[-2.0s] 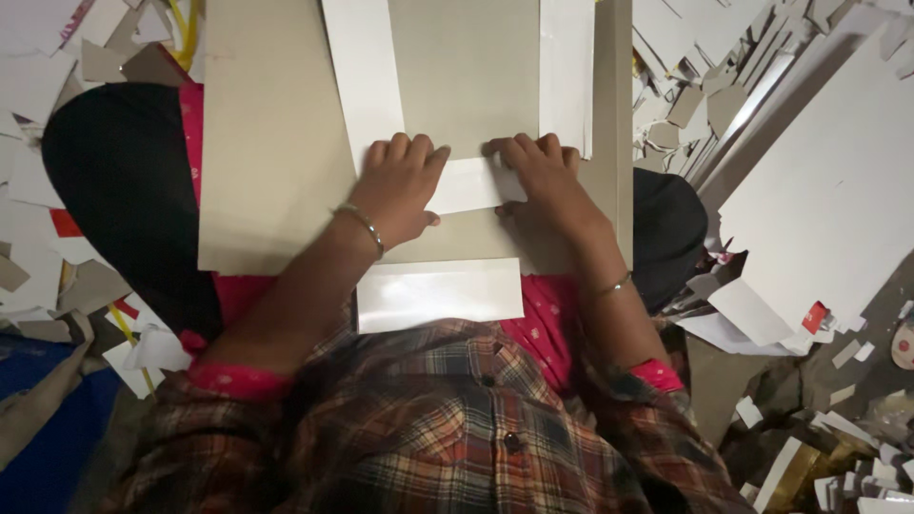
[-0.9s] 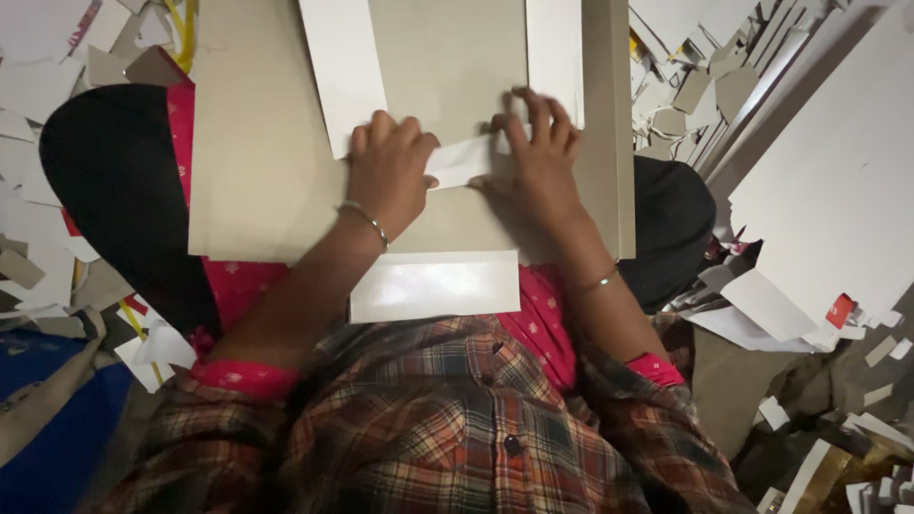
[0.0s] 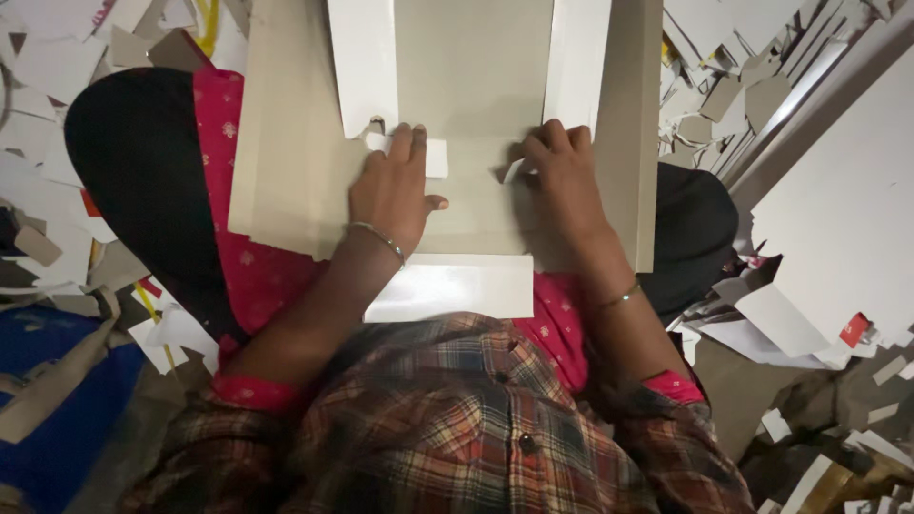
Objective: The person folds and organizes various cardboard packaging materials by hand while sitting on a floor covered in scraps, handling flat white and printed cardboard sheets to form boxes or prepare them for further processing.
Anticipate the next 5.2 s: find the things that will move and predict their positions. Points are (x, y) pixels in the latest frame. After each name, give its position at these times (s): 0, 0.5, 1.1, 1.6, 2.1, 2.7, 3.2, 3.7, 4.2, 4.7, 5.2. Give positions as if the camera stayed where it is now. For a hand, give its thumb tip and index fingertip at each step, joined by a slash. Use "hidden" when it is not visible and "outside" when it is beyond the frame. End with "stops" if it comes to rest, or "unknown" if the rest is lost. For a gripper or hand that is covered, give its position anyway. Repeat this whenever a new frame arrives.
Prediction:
white and grey cardboard box blank: (471, 64) (472, 62) (484, 68) (482, 69) (479, 65) (492, 55) (506, 39) (508, 49) (491, 163) (483, 157) (511, 136)
small white cardboard scrap: (418, 157) (426, 170) (445, 162) (440, 147) (422, 179) (459, 119) hidden hidden hidden hidden hidden
left hand: (442, 205)/(414, 130) (421, 193)/(406, 149) (431, 196)/(416, 149) (408, 196)/(396, 104) (395, 194)/(391, 96) (415, 186)/(395, 118) (456, 180)/(440, 127) outside (442, 65)/(398, 28) (389, 65)/(387, 9) (398, 75)/(398, 4)
right hand: (525, 173)/(519, 149) (547, 159)/(552, 149) (567, 193)/(548, 146) (466, 174)/(459, 125) (404, 202)/(416, 147) (492, 145)/(492, 134) outside (584, 77)/(612, 30) (535, 61)/(549, 27) (511, 31)/outside outside

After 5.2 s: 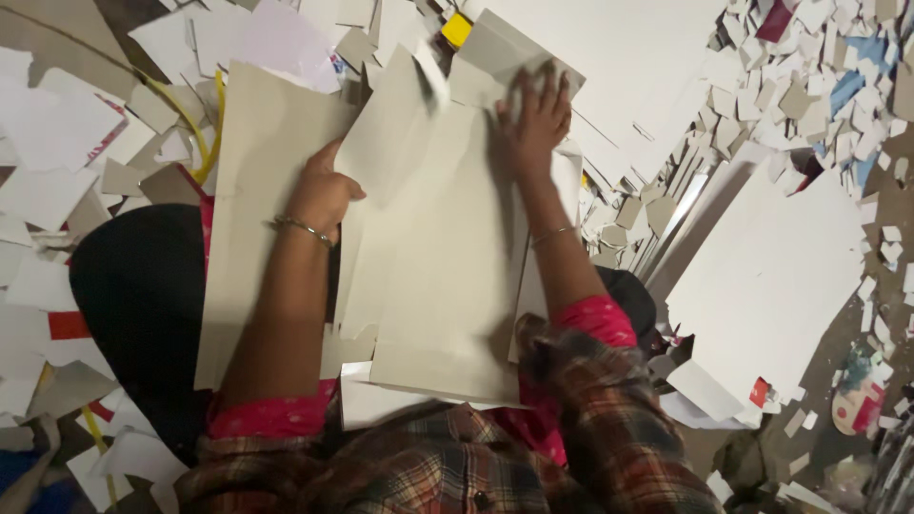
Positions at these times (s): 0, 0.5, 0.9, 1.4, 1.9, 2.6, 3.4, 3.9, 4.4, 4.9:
white and grey cardboard box blank: (457, 236) (441, 242) (436, 237) (437, 240) (457, 248) (470, 249) (458, 244) (452, 252) (445, 251) (448, 264)
small white cardboard tab: (431, 74) (433, 84) (417, 97) hidden hidden hidden hidden hidden hidden hidden
small grey and white cardboard tab: hidden hidden hidden hidden hidden (618, 158) (644, 168) (584, 148) (601, 155) hidden
left hand: (358, 193)/(357, 140) (356, 195)/(352, 141) (358, 199)/(362, 147) (360, 193)/(367, 141) (367, 195)/(368, 145) (361, 202)/(362, 150) (350, 193)/(349, 139) (561, 186)/(545, 151) (547, 162)/(540, 155) (540, 233)/(539, 196)
right hand: (496, 101)/(522, 61) (506, 85)/(493, 88) (432, 85)/(445, 80) (490, 33)/(508, 26) (539, 160)/(540, 123) (620, 148)/(616, 144) (664, 169)/(647, 160) (578, 149)/(581, 147) (624, 151)/(619, 151) (540, 194)/(562, 149)

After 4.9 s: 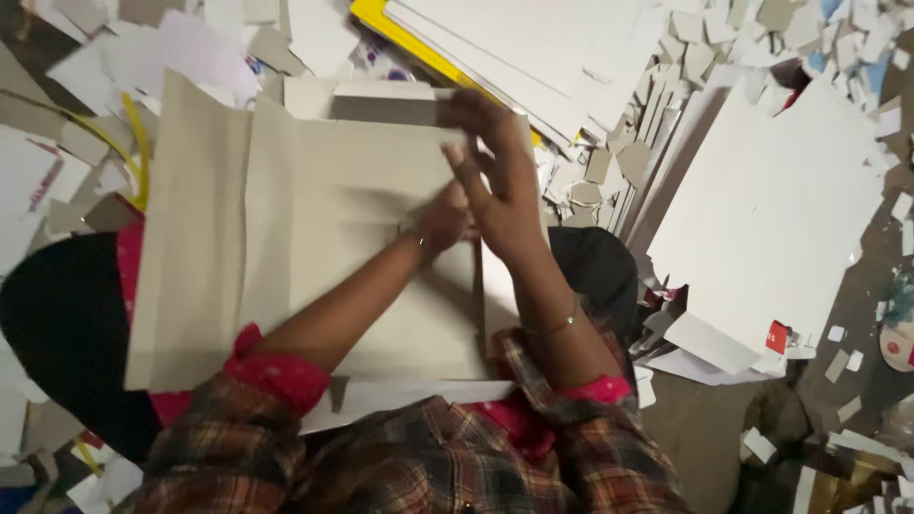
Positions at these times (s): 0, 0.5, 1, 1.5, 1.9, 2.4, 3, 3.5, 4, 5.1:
white and grey cardboard box blank: (400, 250) (362, 270) (752, 182) (505, 312) (536, 319) (670, 290) (812, 219) (802, 212) (504, 349) (504, 349)
white and grey cardboard box blank: (528, 43) (528, 43) (528, 43) (528, 43) (528, 43) (528, 43) (528, 43) (528, 43) (495, 15) (266, 171)
left hand: (488, 202)/(485, 163) (446, 196)/(465, 195) (315, 136)/(375, 144) (417, 206)/(404, 160) (412, 201)/(403, 168) (428, 224)/(414, 135) (411, 239)/(412, 178) (355, 266)/(333, 218) (365, 289)/(347, 237) (288, 230)/(284, 205)
right hand: (458, 162)/(473, 109) (570, 272)/(574, 239) (732, 320)/(731, 275) (491, 330)/(469, 314) (639, 281)/(649, 264) (704, 290)/(755, 250) (831, 251)/(906, 248) (707, 211)/(739, 191) (498, 95)/(495, 66) (336, 284)/(307, 234)

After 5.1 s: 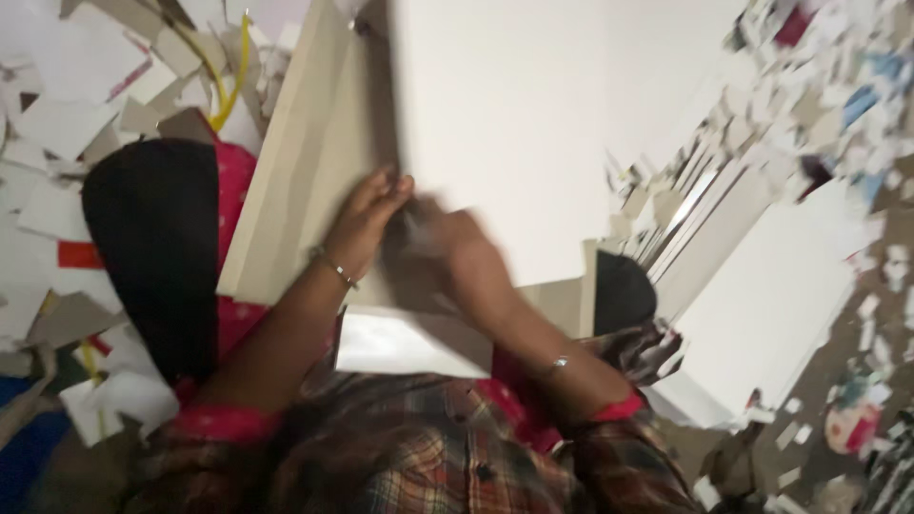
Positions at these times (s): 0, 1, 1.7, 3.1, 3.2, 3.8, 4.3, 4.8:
white and grey cardboard box blank: (507, 114) (553, 78) (470, 102) (462, 149) (461, 142) (493, 128) (553, 124) (549, 173)
small white cardboard scrap: hidden hidden hidden (412, 224) (406, 215) (433, 214) hidden hidden
left hand: (404, 191)/(400, 168) (338, 180)/(360, 137) (382, 223)/(377, 161) (392, 229)/(395, 193) (392, 238)/(384, 204) (442, 220)/(433, 202) (277, 75)/outside (527, 89)/(500, 75)
right hand: (443, 252)/(437, 196) (597, 244)/(598, 222) (452, 255)/(462, 195) (460, 282)/(470, 243) (461, 280)/(467, 263) (438, 298)/(448, 222) (478, 290)/(464, 247) (504, 327)/(464, 288)

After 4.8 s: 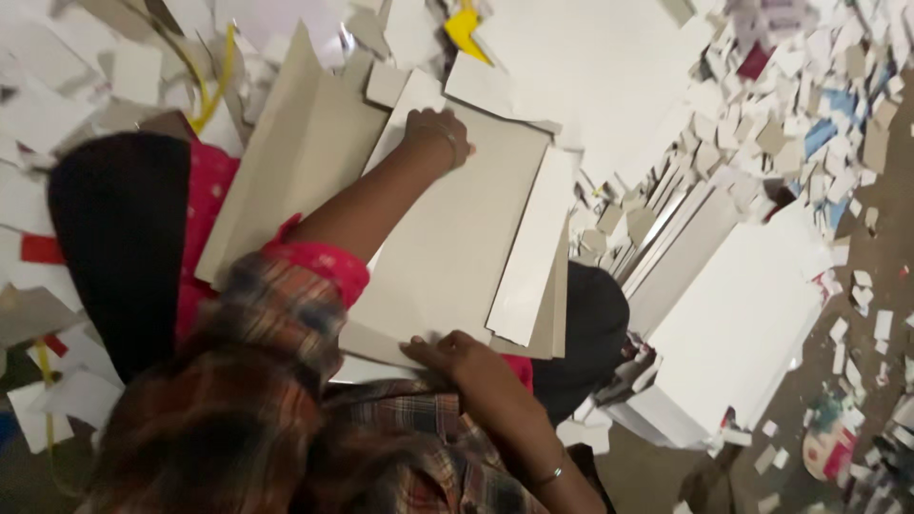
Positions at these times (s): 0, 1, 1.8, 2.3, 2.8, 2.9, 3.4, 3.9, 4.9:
white and grey cardboard box blank: (464, 236) (448, 246) (458, 263) (463, 261) (452, 272) (458, 267) (435, 269) (443, 265) (450, 250)
small grey and white cardboard tab: hidden hidden (602, 158) (598, 164) (635, 182) (665, 191) hidden hidden hidden
left hand: (474, 149)/(451, 135) (456, 177)/(440, 111) (434, 159)/(405, 97) (521, 281)/(546, 246) (516, 276)/(532, 248) (519, 273)/(534, 245) (441, 177)/(421, 130) (427, 162)/(395, 106) (423, 153)/(402, 135)
right hand: (443, 380)/(402, 340) (537, 143)/(548, 120) (596, 151)/(602, 148) (583, 161)/(592, 165) (636, 181)/(637, 175) (676, 192)/(669, 184) (459, 162)/(447, 143) (435, 201)/(449, 154) (464, 173)/(472, 140)

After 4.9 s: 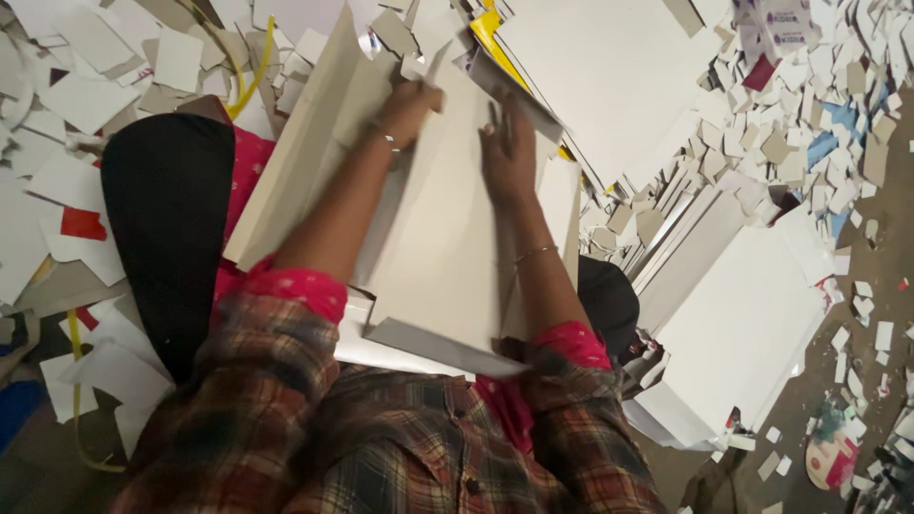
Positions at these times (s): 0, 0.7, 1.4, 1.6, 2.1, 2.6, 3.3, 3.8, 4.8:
white and grey cardboard box blank: (464, 214) (465, 172) (454, 185) (466, 189) (461, 182) (446, 174) (520, 107) (571, 101) (690, 217)
left hand: (441, 109)/(421, 89) (329, 51)/(347, 53) (323, 50)/(341, 53) (318, 43)/(336, 43) (322, 45)/(339, 40) (335, 40)/(358, 43) (296, 50)/(379, 59) (378, 74)/(342, 13) (398, 109)/(413, 66)
right hand: (485, 131)/(495, 96) (532, 171)/(543, 150) (538, 219)/(549, 157) (558, 221)/(548, 184) (530, 224)/(538, 178) (437, 280)/(419, 196) (585, 247)/(572, 243) (597, 257)/(597, 255) (698, 358)/(709, 354)

